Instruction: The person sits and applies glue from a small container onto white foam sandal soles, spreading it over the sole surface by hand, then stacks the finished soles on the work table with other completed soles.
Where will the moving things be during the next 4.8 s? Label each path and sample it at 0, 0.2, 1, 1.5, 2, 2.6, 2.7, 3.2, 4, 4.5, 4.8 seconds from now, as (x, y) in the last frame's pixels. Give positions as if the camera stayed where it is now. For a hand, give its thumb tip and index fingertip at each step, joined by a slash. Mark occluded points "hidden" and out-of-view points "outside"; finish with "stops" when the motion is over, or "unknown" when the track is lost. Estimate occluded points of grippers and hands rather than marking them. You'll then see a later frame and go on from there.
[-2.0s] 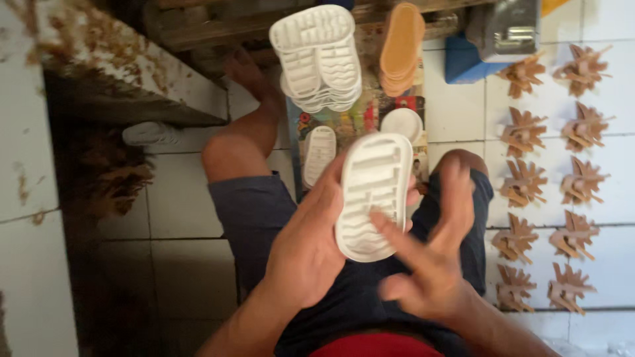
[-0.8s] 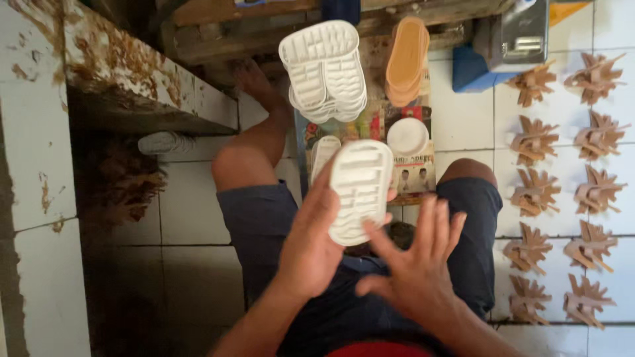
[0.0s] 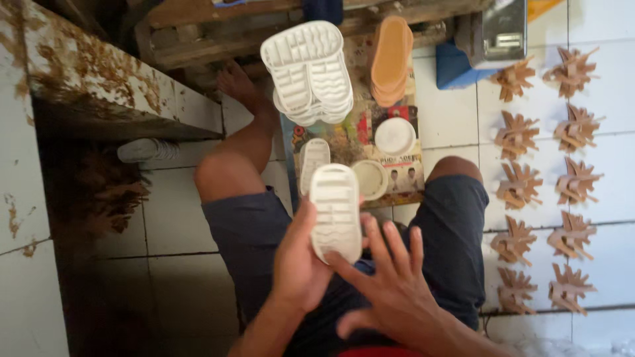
white foam sandal sole: (335, 214) (347, 206) (312, 85) stops
white foam sandal sole: (315, 162) (315, 162) (315, 162) (333, 175) (374, 244) (398, 218) (394, 204) (270, 202) (376, 255) (377, 200) (372, 188)
left hand: (311, 209)/(339, 189) (314, 183)/(338, 172) (284, 121)/(274, 112) (336, 165)/(331, 152) (359, 259)/(363, 212) (382, 238)/(372, 190) (387, 229)/(372, 182) (279, 189)/(270, 164) (368, 268)/(372, 214) (375, 229)/(373, 174) (383, 219)/(365, 161)
right hand: (341, 315)/(339, 243) (436, 184)/(413, 151) (368, 162)/(374, 125) (362, 204)/(364, 176) (414, 281)/(403, 212) (424, 319)/(424, 241) (395, 271)/(407, 210) (357, 204)/(360, 172) (407, 330)/(389, 246) (393, 310)/(388, 247) (362, 294)/(377, 234)

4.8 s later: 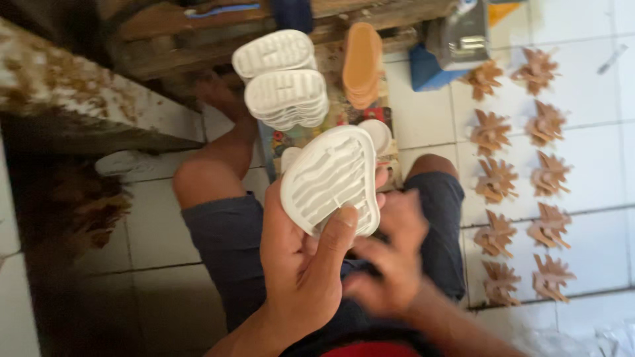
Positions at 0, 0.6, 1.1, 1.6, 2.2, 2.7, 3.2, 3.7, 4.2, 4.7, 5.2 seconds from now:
white foam sandal sole: (332, 182) (338, 197) (337, 207) (346, 235) (310, 223) (320, 194) (271, 75) (259, 83) stops
left hand: (351, 213)/(332, 159) (306, 208)/(336, 175) (303, 202)/(328, 173) (318, 249)/(336, 207) (271, 213)/(318, 189) (299, 204)/(307, 171) (224, 143)/(229, 122) (246, 139)/(252, 155) (208, 25)/(204, 5) outside outside
right hand: (341, 291)/(354, 231) (334, 291)/(344, 212) (320, 293)/(331, 221) (342, 276)/(351, 203) (389, 261)/(405, 186) (330, 247)/(391, 179) (278, 104)/(328, 37) (348, 71)/(381, 19) (344, 9)/outside outside outside

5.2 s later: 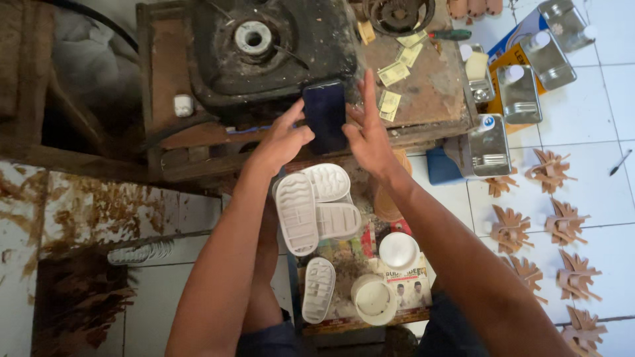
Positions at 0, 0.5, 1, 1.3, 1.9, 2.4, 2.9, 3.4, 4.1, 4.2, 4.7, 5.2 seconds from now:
white foam sandal sole: (319, 290) (319, 290) (319, 290) (319, 290) (319, 290) (319, 290) (321, 283) (328, 277) (323, 284) stops
left hand: (331, 116)/(317, 68) (209, 138)/(219, 159) (195, 191)/(211, 216) (199, 192)/(212, 215) (192, 202)/(208, 225) (325, 245)/(315, 257) (321, 280)/(308, 230) (331, 266)/(327, 253) (254, 292)/(246, 273) (246, 290)/(240, 276) (254, 291)/(248, 280) (253, 290)/(247, 279)
right hand: (337, 115)/(367, 36) (345, 136)/(351, 72) (344, 138)/(336, 78) (347, 139)/(345, 78) (414, 258)/(439, 222) (401, 290)/(412, 254) (403, 286)/(405, 256) (400, 282)/(403, 261) (383, 155)/(383, 103) (371, 146)/(367, 91) (357, 129)/(339, 82) (381, 136)/(396, 92)

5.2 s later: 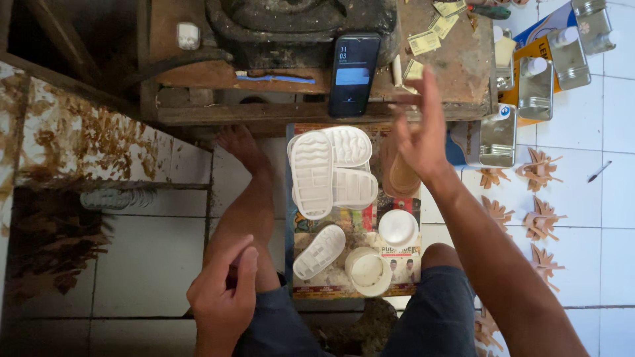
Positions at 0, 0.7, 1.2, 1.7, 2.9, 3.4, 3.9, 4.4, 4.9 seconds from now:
white foam sandal sole: (319, 252) (319, 252) (319, 252) (319, 252) (315, 258) (362, 336) (394, 356) (425, 348) (318, 313)
left hand: (250, 250)/(245, 238) (258, 235)/(254, 234) (265, 224)/(251, 248) (257, 223)/(252, 233) (328, 261)/(322, 231) outside/(363, 307) outside/(396, 328) outside/(420, 325) (319, 314)/(303, 280)
right hand: (401, 108)/(430, 61) (406, 258)/(421, 232) (402, 252)/(419, 223) (395, 251)/(409, 222) (352, 289)/(354, 249) outside/(415, 323) outside/(412, 312) outside/(438, 330) (358, 301)/(364, 263)

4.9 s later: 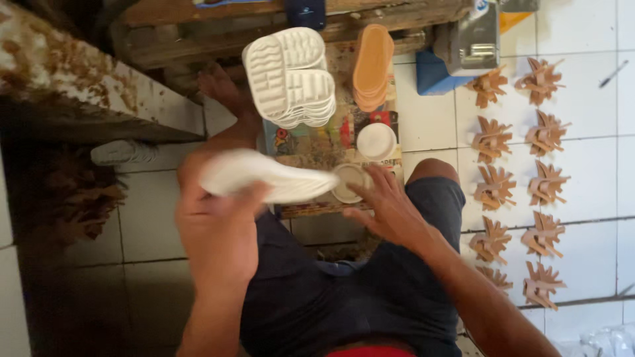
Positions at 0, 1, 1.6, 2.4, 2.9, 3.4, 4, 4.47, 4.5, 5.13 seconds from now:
white foam sandal sole: (268, 178) (368, 245) (382, 214) (367, 205) (347, 203) (342, 205) (360, 241) (330, 205) (330, 198) (308, 67)
left hand: (270, 181)/(252, 152) (360, 260)/(362, 215) (375, 234)/(363, 184) (349, 245)/(359, 167) (328, 198)/(356, 143) (326, 206)/(353, 155) (338, 251)/(343, 197) (302, 199)/(322, 170) (300, 195)/(317, 164) (249, 175)/(237, 148)
right hand: (345, 214)/(348, 181) (407, 263)/(399, 201) (394, 284)/(392, 212) (390, 321)/(357, 241) (339, 295)/(344, 220) (330, 283)/(344, 201) (364, 290)/(385, 206) (349, 254)/(391, 182) (335, 258)/(388, 184) (320, 73)/outside

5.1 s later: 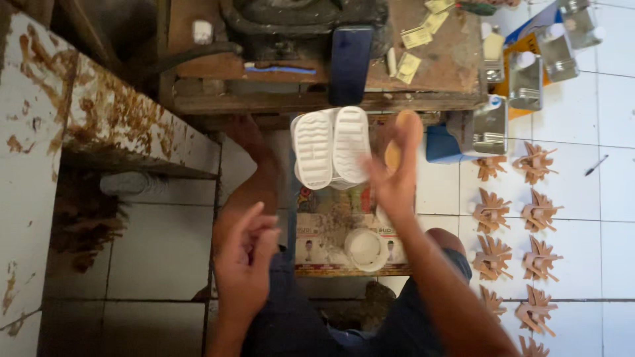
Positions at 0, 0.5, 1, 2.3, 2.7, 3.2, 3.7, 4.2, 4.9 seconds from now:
stack of white foam soles: (129, 184) (129, 184) (129, 184) (212, 239) (155, 308) (321, 237) (318, 239) (325, 242) (325, 242)
white foam sandal sole: hidden hidden hidden hidden hidden (317, 228) (312, 230) (325, 275) (382, 321)
left hand: (275, 234)/(266, 204) (282, 223)/(279, 207) (177, 184)/(198, 199) (195, 230)/(206, 224) (146, 318)/(156, 297) (345, 228)/(338, 199) (333, 220)/(301, 178) (325, 270)/(323, 240) (376, 346)/(371, 284)
right hand: (357, 147)/(413, 96) (364, 72)/(388, 7) (390, 65)/(402, 44) (423, 225)/(446, 205) (387, 243)/(400, 213) (374, 245)/(390, 208) (347, 268)/(353, 226) (368, 278)/(375, 265) outside/(401, 303)

